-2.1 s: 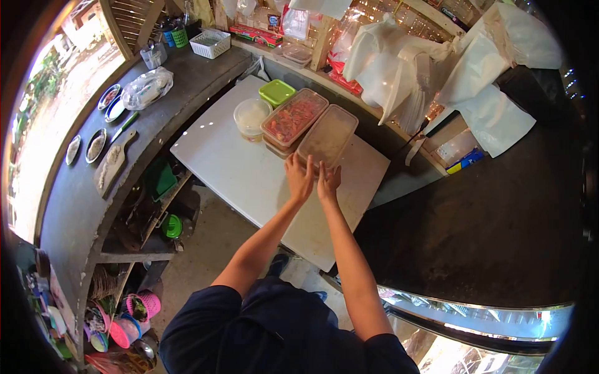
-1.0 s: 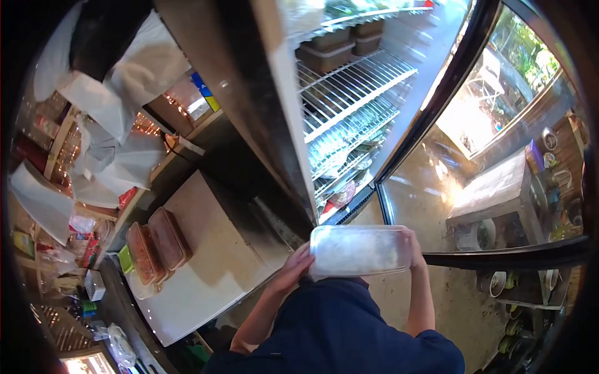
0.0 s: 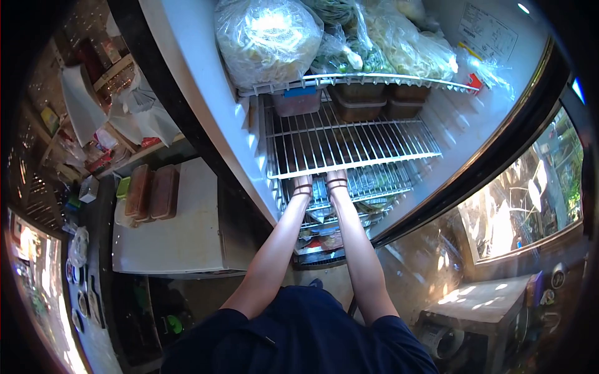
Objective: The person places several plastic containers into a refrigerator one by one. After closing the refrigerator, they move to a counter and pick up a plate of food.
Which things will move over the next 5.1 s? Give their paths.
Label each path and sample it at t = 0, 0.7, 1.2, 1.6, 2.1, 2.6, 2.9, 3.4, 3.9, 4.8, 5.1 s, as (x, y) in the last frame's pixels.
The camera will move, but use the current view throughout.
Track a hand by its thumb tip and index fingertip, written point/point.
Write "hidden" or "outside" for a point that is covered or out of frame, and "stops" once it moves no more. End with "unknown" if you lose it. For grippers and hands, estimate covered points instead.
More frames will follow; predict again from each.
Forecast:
clear rectangular container of purplish food: (164, 192) (164, 192) (164, 192) (167, 190) (183, 199) (296, 288) (359, 246) (384, 155) (364, 142) hidden hidden
left hand: (305, 156)/(304, 156) (322, 178)/(319, 178) (151, 222)/(153, 222) (154, 212)/(156, 214) (165, 210)/(175, 210) (255, 270)/(264, 273) (338, 230)/(332, 209) (396, 166)/(378, 161) (380, 143)/(370, 147) (157, 226)/(161, 224) (126, 217)/(123, 222)
right hand: (330, 156)/(328, 156) (330, 173)/(327, 169) (198, 237)/(200, 234) (164, 205)/(178, 198) (186, 199)/(192, 198) (333, 300)/(323, 293) (390, 280)/(382, 269) (412, 160)/(407, 157) (390, 143)/(391, 136) (207, 248)/(208, 245) (147, 224)/(152, 215)

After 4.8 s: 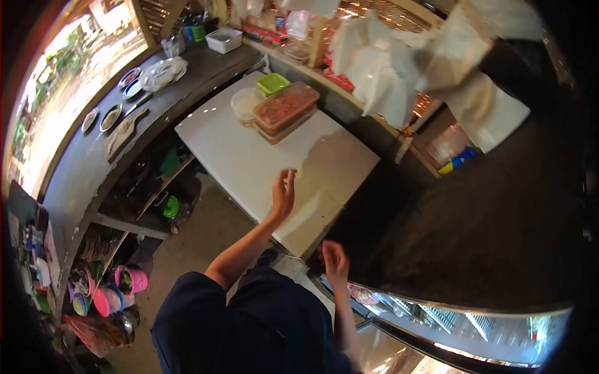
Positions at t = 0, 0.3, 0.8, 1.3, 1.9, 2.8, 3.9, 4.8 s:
clear rectangular container of red chilies: (285, 106) (286, 107) (296, 111) (314, 137) (339, 336) (460, 270) hidden hidden
clear rectangular container of dark food: (285, 127) (285, 127) (285, 127) (285, 127) (285, 127) (285, 127) (285, 127) (309, 154)
left hand: (293, 175)/(295, 174) (258, 118)/(245, 116) (279, 122)/(263, 118) (289, 148)/(281, 141) (360, 313)/(361, 305) (467, 296)/(465, 283) (282, 156)/(280, 154) (281, 146)/(279, 150)
right hand: (324, 250)/(324, 246) (283, 158)/(292, 153) (282, 117)/(290, 117) (319, 161)/(320, 154) (362, 368)/(357, 355) (468, 290)/(466, 284) (318, 225)/(319, 220) (330, 182)/(329, 180)

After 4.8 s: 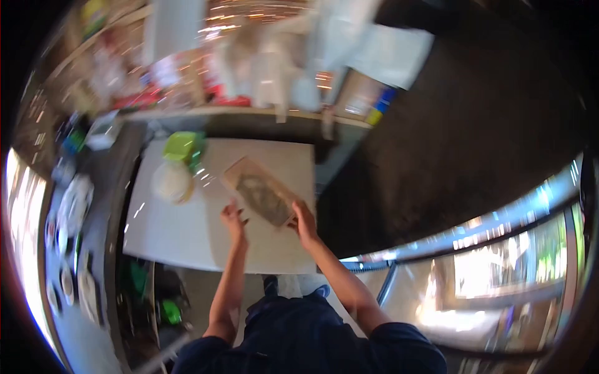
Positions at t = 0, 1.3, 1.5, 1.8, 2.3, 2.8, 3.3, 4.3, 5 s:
clear rectangular container of dark food: (262, 193) (438, 219) (426, 206) (425, 199) hidden hidden hidden hidden hidden
stack of round translucent tubs: (173, 182) (173, 182) (173, 182) (173, 182) (173, 182) (173, 182) (173, 181) (331, 245) (494, 233)
left hand: (232, 203)/(230, 205) (441, 234)/(430, 220) (431, 210)/(420, 202) (440, 195)/(428, 194) (432, 220)/(425, 225) (225, 226)/(235, 221) (154, 183)/(159, 187) (321, 250)/(311, 234) (497, 239)/(487, 218)
right hand: (299, 204)/(295, 202) (457, 232)/(453, 227) (440, 212)/(441, 208) (438, 196)/(437, 192) (438, 204)/(438, 200) (312, 257)/(308, 261) (178, 187)/(191, 177) (356, 256)/(364, 248) (507, 249)/(502, 242)

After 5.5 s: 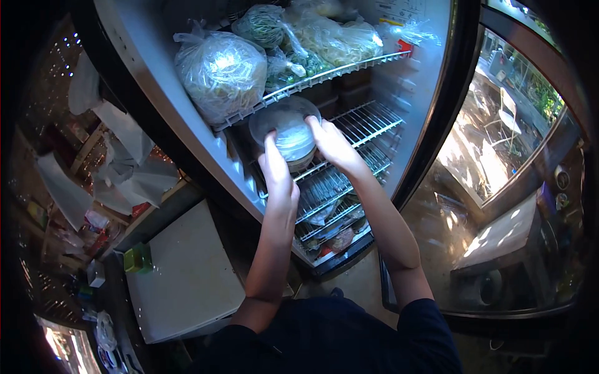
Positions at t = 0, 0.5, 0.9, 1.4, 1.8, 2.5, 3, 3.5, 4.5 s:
stack of two green lidded containers: (138, 259) (138, 259) (138, 259) (138, 259) (138, 260) (147, 266) (191, 275) (300, 285) (354, 104)
left hand: (270, 131)/(281, 128) (258, 136)/(261, 136) (305, 251)/(295, 234) (152, 279)/(152, 278) (144, 271)/(131, 278) (153, 275)/(147, 269) (198, 293)/(191, 281) (295, 311)/(298, 296) (366, 138)/(323, 107)
right hand: (310, 116)/(310, 126) (303, 131)/(302, 121) (322, 207)/(321, 207) (168, 269)/(173, 268) (138, 251)/(141, 244) (152, 259)/(155, 253) (198, 278)/(204, 271) (323, 295)/(338, 291) (378, 100)/(385, 103)

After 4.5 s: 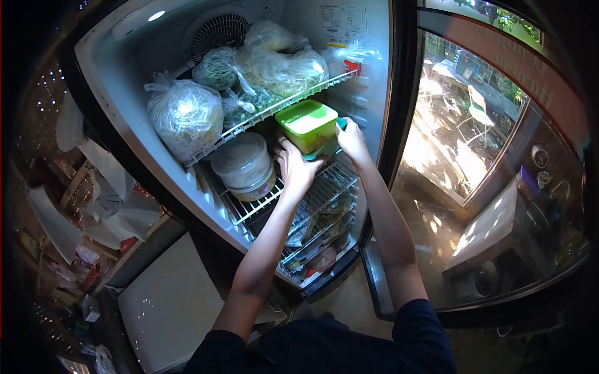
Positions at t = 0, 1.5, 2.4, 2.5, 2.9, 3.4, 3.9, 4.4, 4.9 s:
black-framed glass refrigerator door: (477, 178) (457, 216) (403, 163) (356, 161) (282, 251) (231, 358) hidden hidden hidden
left hand: (324, 158)/(281, 136) (329, 287)/(327, 286) (246, 312)/(246, 308) (240, 313)/(240, 309) (218, 325)/(223, 329) unknown
right hand: (331, 121)/(340, 122) (487, 323)/(486, 294) (284, 299)/(307, 297) (267, 288)/(285, 288) (231, 267)/(249, 265) unknown

